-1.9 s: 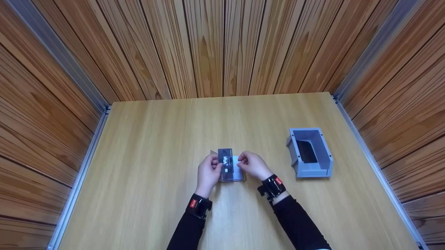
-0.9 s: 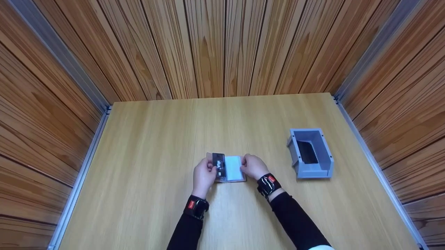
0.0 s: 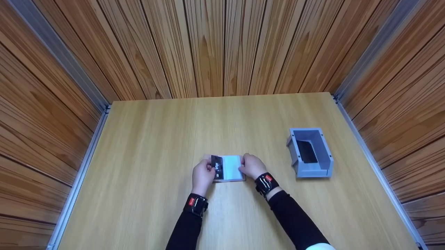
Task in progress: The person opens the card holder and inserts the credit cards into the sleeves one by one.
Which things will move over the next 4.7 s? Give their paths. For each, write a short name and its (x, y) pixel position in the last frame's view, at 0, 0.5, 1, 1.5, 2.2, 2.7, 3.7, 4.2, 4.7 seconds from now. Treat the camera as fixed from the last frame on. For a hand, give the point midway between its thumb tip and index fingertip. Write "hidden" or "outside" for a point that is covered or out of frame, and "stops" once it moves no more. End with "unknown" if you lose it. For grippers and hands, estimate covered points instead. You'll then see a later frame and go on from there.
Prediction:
black credit card with VIP lettering: (217, 167) (218, 168) (220, 168) (222, 168) (226, 168) (232, 168) stops
left hand: (216, 167) (217, 167) (219, 167) (221, 169) (225, 169) (228, 170) (223, 166) (212, 163) (209, 164)

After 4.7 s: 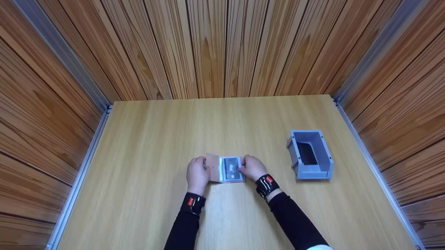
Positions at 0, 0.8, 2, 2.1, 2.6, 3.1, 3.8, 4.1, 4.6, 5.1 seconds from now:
right hand: (244, 168) (244, 168) (243, 163) (242, 162) (239, 160) (238, 160) (238, 158) (237, 157) (233, 152) (226, 156)

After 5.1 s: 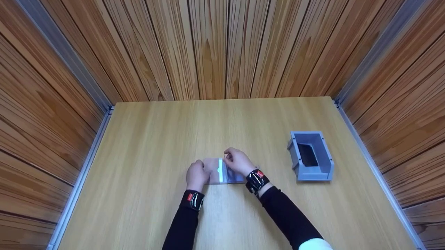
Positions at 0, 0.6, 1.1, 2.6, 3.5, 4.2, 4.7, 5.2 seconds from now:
black credit card with VIP lettering: (225, 169) (217, 171) stops
right hand: (227, 157) (224, 166) (224, 168) (224, 169) (227, 165) (257, 147) (278, 139) (296, 136)

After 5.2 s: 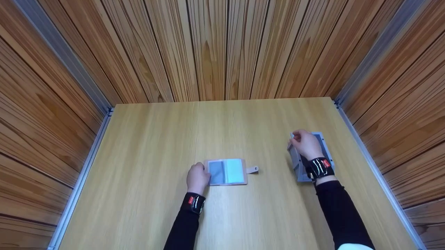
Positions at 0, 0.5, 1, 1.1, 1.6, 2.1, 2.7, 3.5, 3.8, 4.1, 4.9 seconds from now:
right hand: (296, 137) (306, 142) (305, 150) (305, 152) (306, 155) (306, 156) (307, 155) (305, 154) (306, 156) (306, 156) (307, 152)

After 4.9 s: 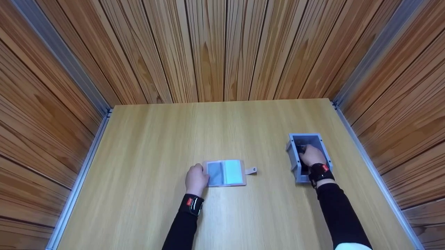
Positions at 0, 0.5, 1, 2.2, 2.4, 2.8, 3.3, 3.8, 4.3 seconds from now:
black credit card: (302, 154) (302, 154) (302, 152) (307, 142) (307, 137) (302, 131) (289, 128) (273, 134) (259, 143)
right hand: (305, 153) (306, 154) (306, 152) (316, 140) (317, 136) (312, 128) (299, 126) (282, 132) (268, 141)

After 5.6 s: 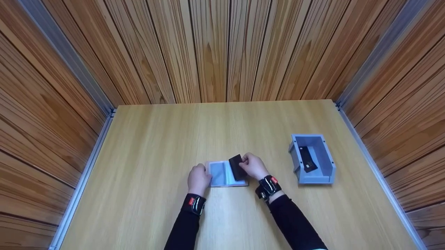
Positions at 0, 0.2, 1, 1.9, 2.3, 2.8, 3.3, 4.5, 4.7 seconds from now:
black credit card: (238, 167) (236, 169) (232, 171) (231, 172) (232, 170) (231, 172) (229, 172) (223, 172) (221, 173)
right hand: (245, 164) (243, 165) (238, 168) (238, 169) (240, 167) (237, 169) (235, 168) (231, 170) (230, 171)

